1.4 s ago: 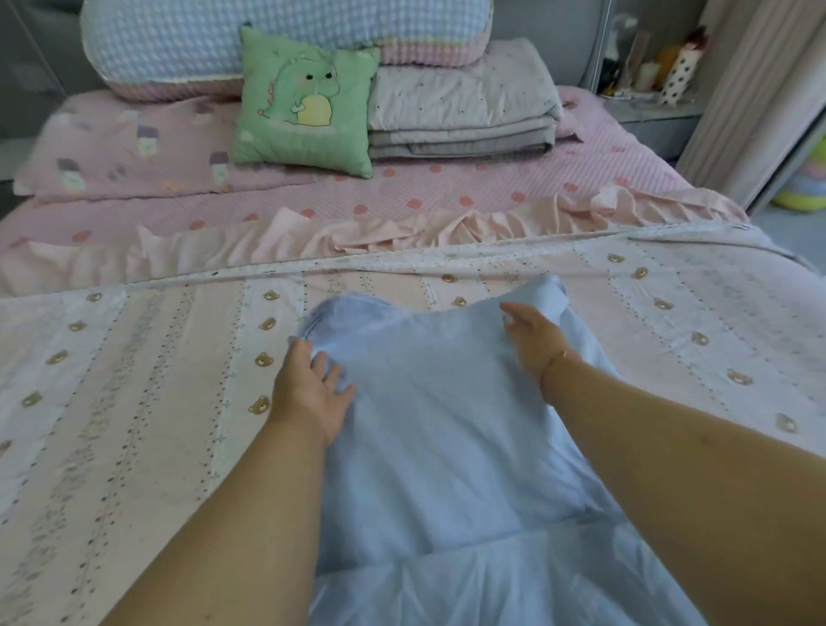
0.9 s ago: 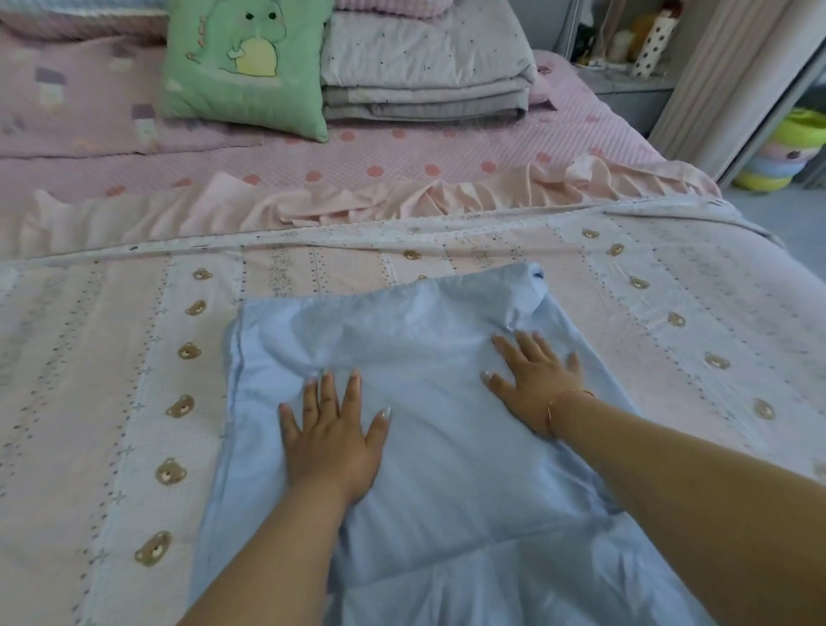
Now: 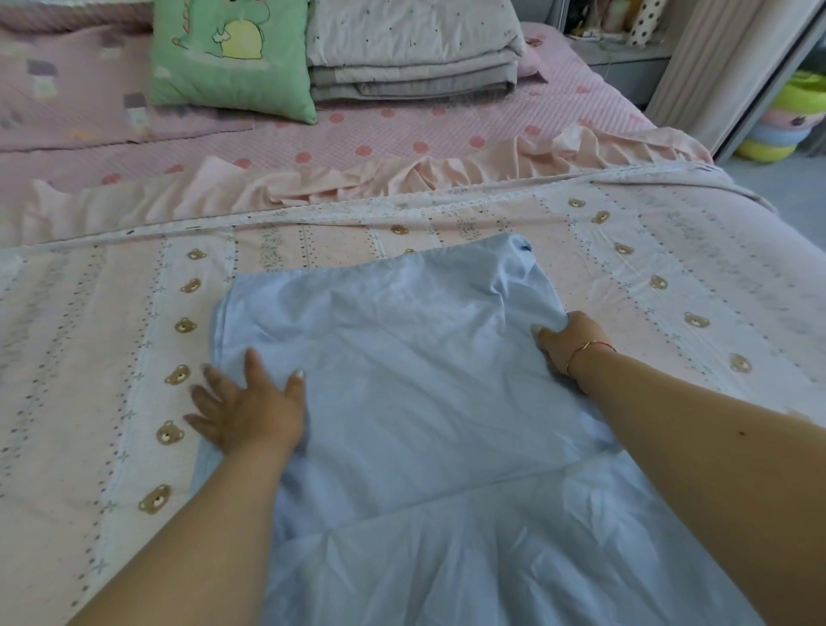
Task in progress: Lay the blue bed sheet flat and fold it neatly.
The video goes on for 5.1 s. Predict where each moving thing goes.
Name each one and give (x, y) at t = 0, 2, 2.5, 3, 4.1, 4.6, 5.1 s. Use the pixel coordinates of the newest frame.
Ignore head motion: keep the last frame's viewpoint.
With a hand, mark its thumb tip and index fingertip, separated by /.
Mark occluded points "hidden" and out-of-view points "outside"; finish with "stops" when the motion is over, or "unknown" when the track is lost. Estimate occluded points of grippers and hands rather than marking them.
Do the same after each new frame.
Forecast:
light blue bed sheet: (432, 452) outside outside outside (396, 326) (386, 369) (393, 362)
left hand: (296, 370)/(244, 352) outside outside outside (230, 235)/(238, 230) (330, 457)/(303, 413) (302, 440)/(210, 416)

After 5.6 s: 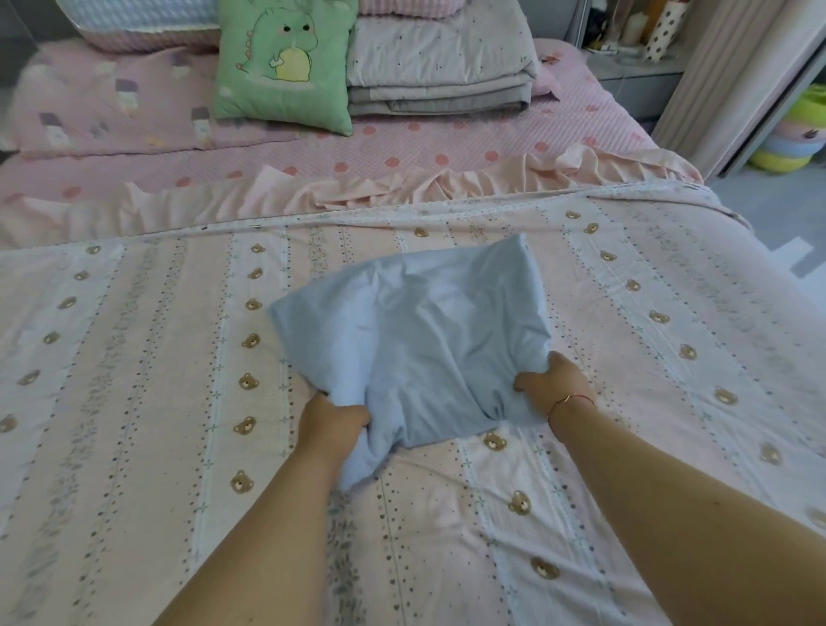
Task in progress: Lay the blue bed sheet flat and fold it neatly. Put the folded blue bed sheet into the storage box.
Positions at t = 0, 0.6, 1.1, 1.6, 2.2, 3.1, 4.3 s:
light blue bed sheet: (419, 342) (481, 512) outside hidden hidden hidden hidden
left hand: (361, 413)/(360, 408) (474, 568)/(455, 547) outside unknown
right hand: (518, 378)/(532, 369) (575, 624)/(577, 548) outside unknown

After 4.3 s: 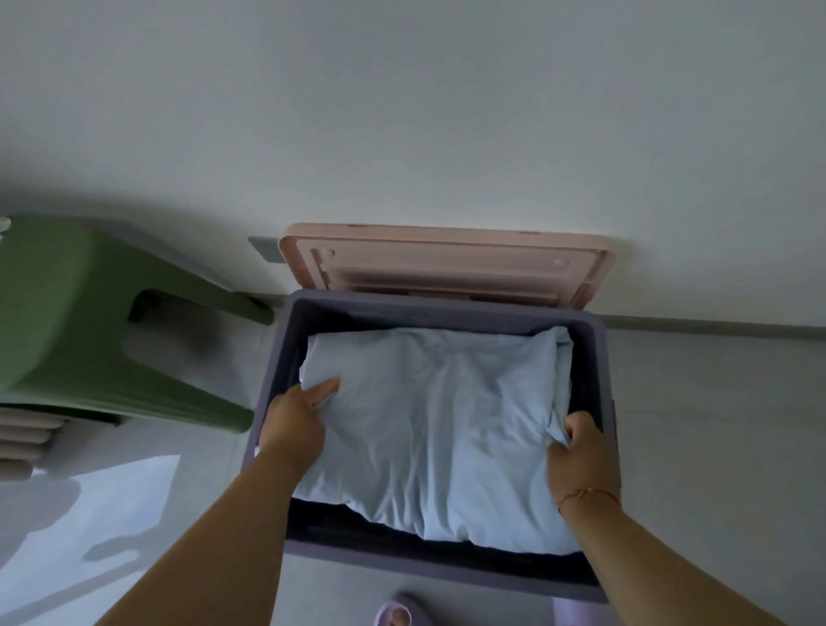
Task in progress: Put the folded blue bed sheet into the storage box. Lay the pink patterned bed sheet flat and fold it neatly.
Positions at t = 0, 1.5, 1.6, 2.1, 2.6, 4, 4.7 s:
left hand: (303, 416)/(335, 382) (375, 420)/(340, 411) (389, 414)/(352, 402) (411, 379)/(388, 374) (546, 302)/(544, 333) unknown
right hand: (567, 444)/(567, 445) (488, 414)/(519, 407) (473, 418)/(500, 406) (469, 348)/(472, 363) (660, 248)/(640, 284) unknown

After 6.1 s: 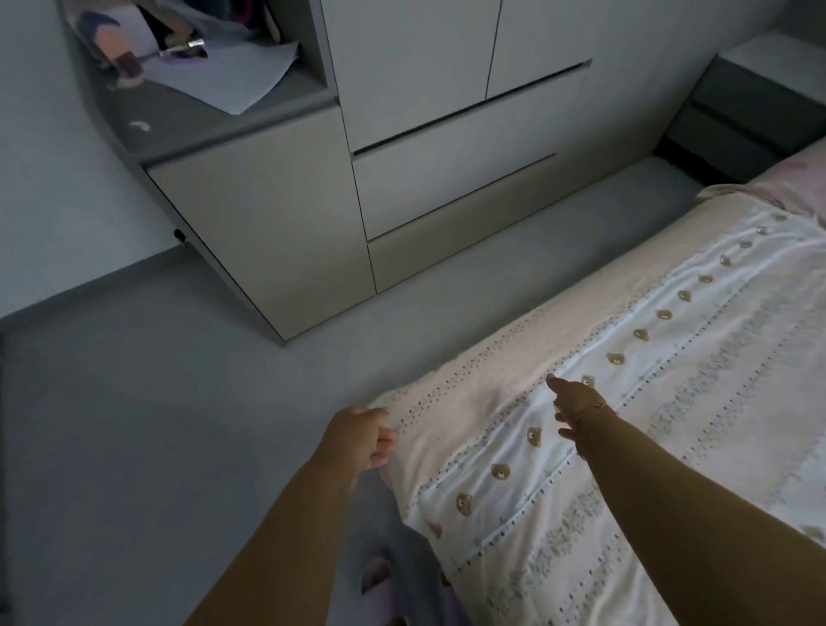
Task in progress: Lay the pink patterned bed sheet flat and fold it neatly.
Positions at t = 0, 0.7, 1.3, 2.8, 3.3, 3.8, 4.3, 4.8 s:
pink striped bear-pattern bed sheet: (697, 413) (697, 413) (623, 422) (676, 354) (695, 361) (621, 444) (614, 427) (657, 464)
left hand: (385, 413)/(387, 420) (353, 414)/(356, 426) (348, 403)/(356, 407) (423, 337)/(416, 331) (459, 362)/(437, 375) (441, 370)/(431, 381) (398, 334)/(397, 355) (414, 466)/(456, 483)
right hand: (545, 374)/(550, 394) (414, 359)/(416, 374) (409, 359)/(406, 372) (477, 280)/(475, 308) (512, 308)/(509, 307) (551, 274)/(547, 277) (631, 234)/(633, 237) (762, 295)/(757, 298)

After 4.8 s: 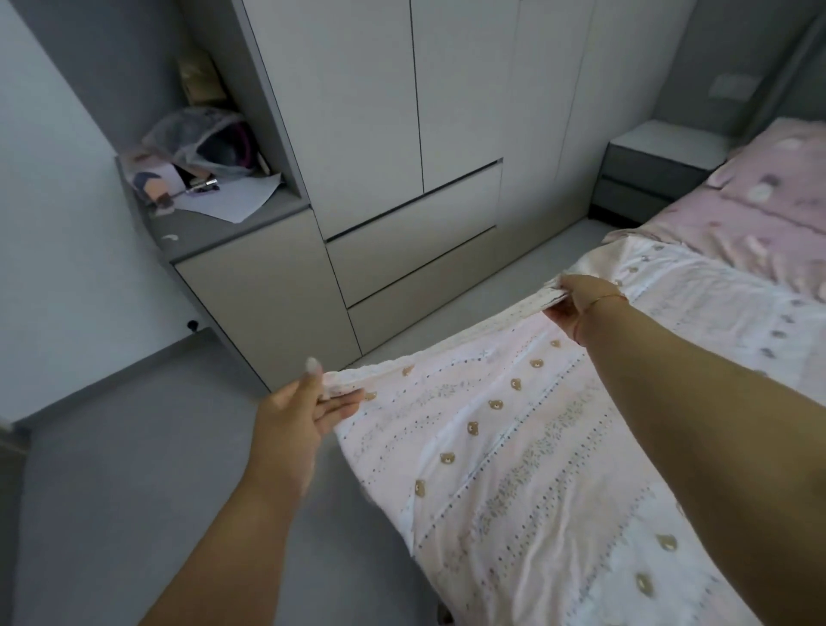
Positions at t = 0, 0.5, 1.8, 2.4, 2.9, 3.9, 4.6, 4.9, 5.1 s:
pink striped bear-pattern bed sheet: (594, 452) outside hidden hidden hidden hidden hidden hidden hidden
left hand: (316, 362)/(347, 381) (440, 566)/(431, 536) unknown
right hand: (553, 279)/(550, 281) (722, 382)/(713, 382) outside unknown

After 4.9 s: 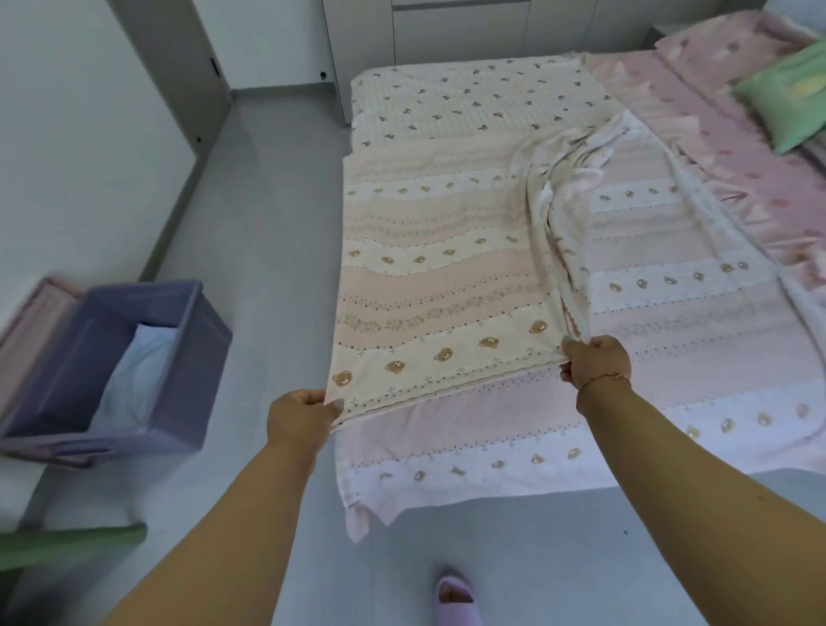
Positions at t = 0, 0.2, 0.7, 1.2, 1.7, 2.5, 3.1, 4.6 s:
pink striped bear-pattern bed sheet: (542, 310) (548, 329) (540, 361) (561, 397) (596, 456) (571, 417) (548, 314) (548, 314)
left hand: (341, 402)/(338, 396) (342, 438)/(339, 435) (353, 505)/(349, 505) (361, 530)/(357, 529) outside outside (365, 534)/(366, 525) (572, 296)/(578, 296)
right hand: (567, 336)/(572, 345) (586, 369)/(588, 379) (581, 442)/(586, 448) (614, 459)/(618, 464) (684, 571)/(687, 576) (607, 580)/(625, 596) (588, 497)/(599, 508) (688, 305)/(697, 317)

